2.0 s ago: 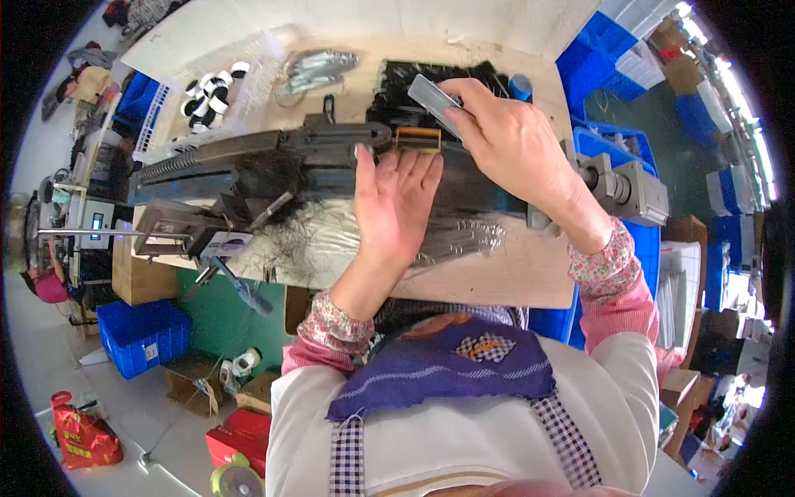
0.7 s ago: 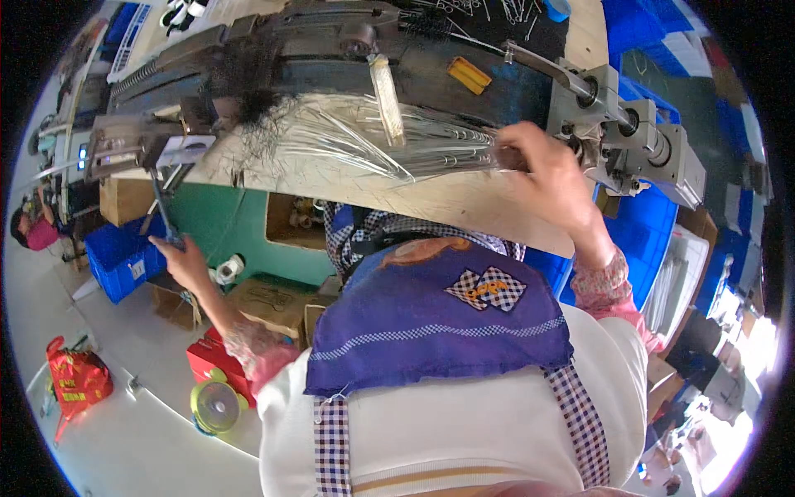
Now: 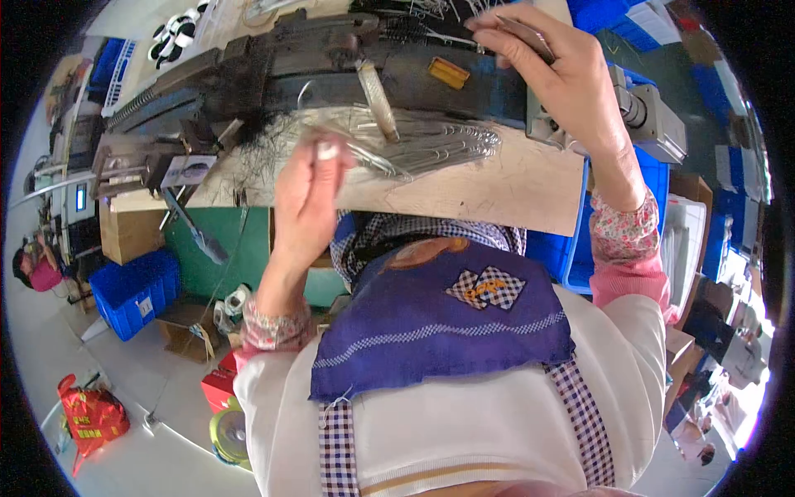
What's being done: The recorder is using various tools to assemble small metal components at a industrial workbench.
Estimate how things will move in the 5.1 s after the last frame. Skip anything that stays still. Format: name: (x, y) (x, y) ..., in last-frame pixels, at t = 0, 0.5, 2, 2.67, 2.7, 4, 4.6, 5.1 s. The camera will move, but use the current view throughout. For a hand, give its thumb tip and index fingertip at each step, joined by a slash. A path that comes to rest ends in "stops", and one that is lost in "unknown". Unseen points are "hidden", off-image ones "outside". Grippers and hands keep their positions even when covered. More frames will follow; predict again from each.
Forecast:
flat gray metal plate: (527, 37) (433, 57) (384, 31) (452, 81) (459, 93) (426, 3) (414, 28) (388, 31)
small yellow bristle holder: (448, 72) (448, 72) (448, 72) (449, 94) (457, 104) (422, 31) (394, 37) (396, 44)
tape-wrapped clamp lever: (376, 101) (345, 54) (353, 79) (348, 88) stops
bent wire brush stem: (313, 116) (308, 40) hidden (439, 37) stops
left hand: (331, 144)/(348, 151) (363, 82)/(385, 102) (379, 77)/(391, 88) (220, 148)/(238, 150) (220, 154)/(237, 156) (379, 21)/(446, 24) (330, 48)/(406, 29) (330, 38)/(400, 25)
right hand: (482, 38)/(474, 21) (454, 57)/(440, 41) (382, 39)/(380, 33) (455, 79)/(470, 72) (454, 88)/(470, 83) (421, 19)/(407, 14) (435, 31)/(421, 23) (425, 29)/(404, 17)

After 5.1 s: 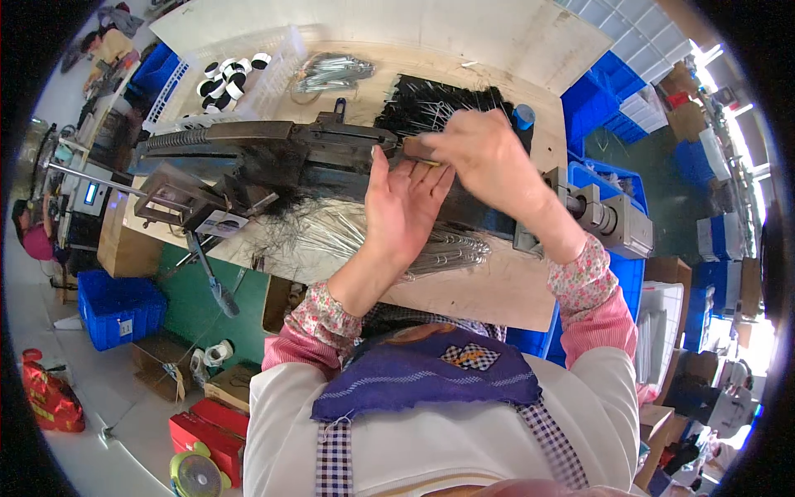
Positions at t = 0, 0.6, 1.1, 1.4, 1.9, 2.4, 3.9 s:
flat gray metal plate: (420, 149) (442, 225) (456, 277) (410, 284) (509, 263) (545, 189) (419, 142)
small yellow bristle holder: (422, 160) (413, 143) (448, 175) (451, 194) stops
blue-handled cutter lever: (219, 291) (219, 291) (219, 291) (219, 291) (198, 259) (226, 285) (226, 285)
bent wire brush stem: hidden hidden hidden hidden (452, 255) (378, 243) (414, 142)
left hand: (374, 145)/(429, 144) (372, 146)/(409, 166) (438, 174)/(446, 174) (378, 288)/(365, 230) (227, 271)/(193, 261) (347, 230)/(360, 227) (369, 198)/(388, 200)
right hand: (448, 153)/(434, 139) (445, 173)/(437, 142) (459, 276)/(452, 259) (425, 283)/(416, 276) (490, 265)/(492, 252) (524, 185)/(526, 169) (413, 148)/(412, 133)

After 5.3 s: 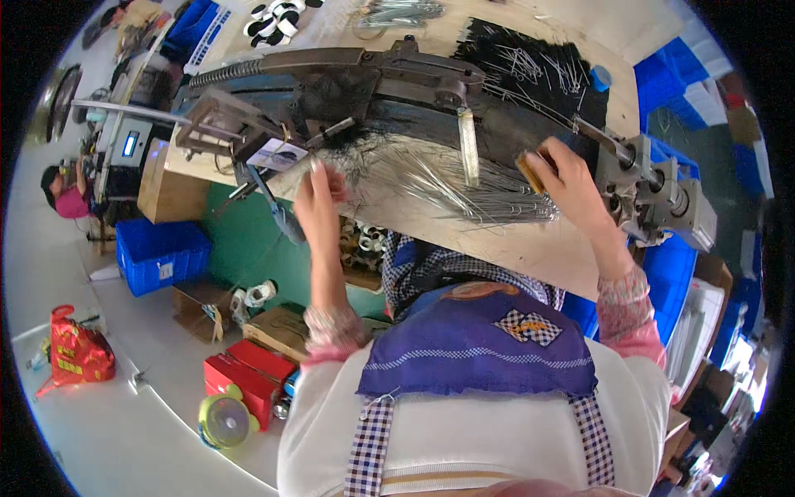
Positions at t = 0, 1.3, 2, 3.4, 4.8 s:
flat gray metal plate: (544, 160) (540, 85) (501, 88) hidden (588, 179)
small yellow bristle holder: (530, 173) (523, 103) (507, 107) (498, 95) (522, 133)
left hand: (315, 165)/(318, 163) (510, 102)/(525, 121) (462, 86)/(531, 99) (460, 74)/(505, 91) (497, 231)/(489, 182)
right hand: (533, 158)/(545, 155) (533, 100)/(516, 84) (535, 103)/(515, 82) (532, 116)/(536, 95) (553, 171)/(548, 164)

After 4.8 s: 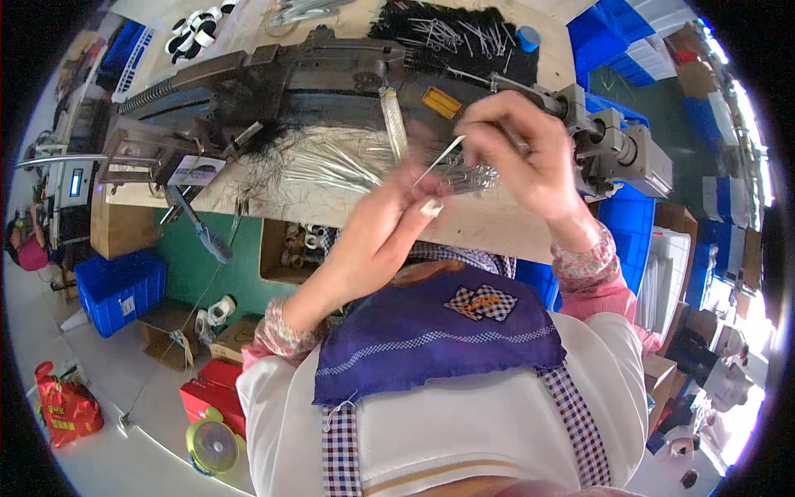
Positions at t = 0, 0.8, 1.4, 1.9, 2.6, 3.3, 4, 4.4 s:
flat gray metal plate: (512, 137) (484, 89) (438, 77) (405, 57) (449, 126) (501, 166) (453, 41) (472, 17)
small yellow bristle holder: (441, 102) (441, 102) (441, 102) (441, 102) (440, 103) (506, 192) (446, 75) (421, 68)
tape-wrapped clamp lever: (394, 124) (394, 124) (394, 124) (317, 81) (371, 117) stops
bent wire brush stem: (440, 159) (225, 119) (423, 62) (440, 67) (464, 75) stops
left hand: (415, 207)/(401, 157) (236, 148)/(252, 140) (399, 74)/(406, 69) (296, 54)/(362, 56) (231, 150)/(261, 155) (488, 88)/(491, 110) (418, 71)/(439, 87) (364, 54)/(437, 57)
right hand: (470, 134)/(464, 127) (499, 99)/(506, 91) (445, 78)/(434, 64) (405, 64)/(406, 52) (459, 128)/(450, 106) (504, 183)/(509, 171) (448, 62)/(440, 62) (477, 33)/(471, 17)

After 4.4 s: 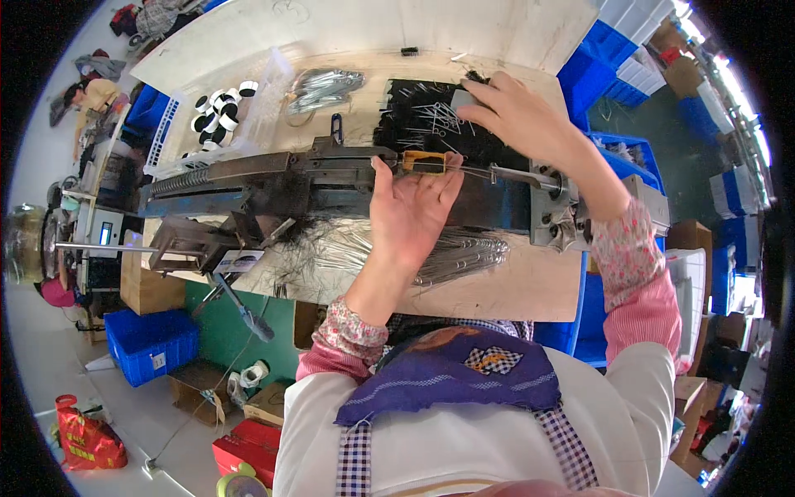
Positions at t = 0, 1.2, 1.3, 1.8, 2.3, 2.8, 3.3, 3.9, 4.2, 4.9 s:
flat gray metal plate: (463, 102) (433, 138) (426, 160) (431, 239) (433, 293) (477, 244) (540, 169) (492, 143) (466, 147) (405, 161)
small yellow bristle holder: (425, 162) (423, 164) (411, 160) (427, 173) (442, 204) stops
tape-wrapped clamp lever: (387, 224) (387, 224) (387, 224) (387, 224) (387, 224) (387, 224) (387, 224) (387, 224) (387, 224) (319, 209)
blue-handled cutter lever: (251, 319) (251, 319) (251, 319) (251, 319) (251, 319) (221, 287) (246, 325) stops
bent wire brush stem: (465, 169) (465, 169) (465, 169) (465, 169) (465, 169) (465, 169) (465, 169) (473, 135) hidden hidden
bent wire brush stem: hidden hidden hidden hidden hidden (519, 245) (398, 280) (390, 278) (474, 184) (379, 156)
left hand: (373, 156)/(438, 149) (362, 171)/(414, 171) (360, 168)/(408, 179) (396, 170)/(423, 166) (331, 277)/(289, 251) (269, 291)/(232, 281) (382, 243)/(395, 243) (366, 280)/(382, 288) (490, 190)/(486, 194) (305, 179)/(340, 186)
right hand: (470, 119)/(463, 101) (457, 149)/(452, 141) (450, 166)/(439, 145) (479, 219)/(471, 201) (442, 285)/(438, 280) (556, 227)/(556, 221) (519, 166)/(518, 156) (495, 142)/(499, 136) (494, 166)/(500, 154) (415, 162)/(414, 151)

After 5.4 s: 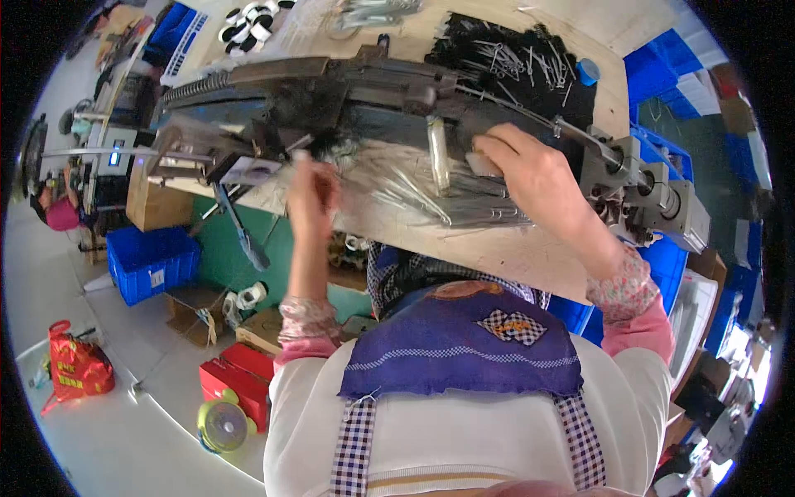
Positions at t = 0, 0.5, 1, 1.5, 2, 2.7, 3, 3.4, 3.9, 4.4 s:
flat gray metal plate: (483, 163) (577, 186) (573, 68) (520, 83) (546, 46) (490, 89) (499, 84) (514, 69) (507, 166) (496, 227)
small yellow bristle holder: (524, 166) (557, 190) (569, 89) (516, 106) (488, 93) (483, 96) (489, 90) (489, 91) (493, 104) (536, 149)
left hand: (311, 154)/(326, 164) (406, 146)/(421, 159) (523, 102)/(529, 123) (493, 96)/(504, 115) (425, 74)/(500, 83) (426, 90)/(490, 91) (432, 82)/(499, 92) (418, 87)/(481, 100) (444, 81)/(481, 96) (438, 242)/(448, 189)
right hand: (500, 153)/(486, 135) (563, 193)/(573, 186) (587, 77)/(585, 65) (514, 102)/(501, 87) (555, 66)/(535, 35) (518, 100)/(511, 89) (530, 96)/(521, 85) (534, 93)/(532, 73) (524, 125)/(521, 103) (510, 223)/(506, 216)

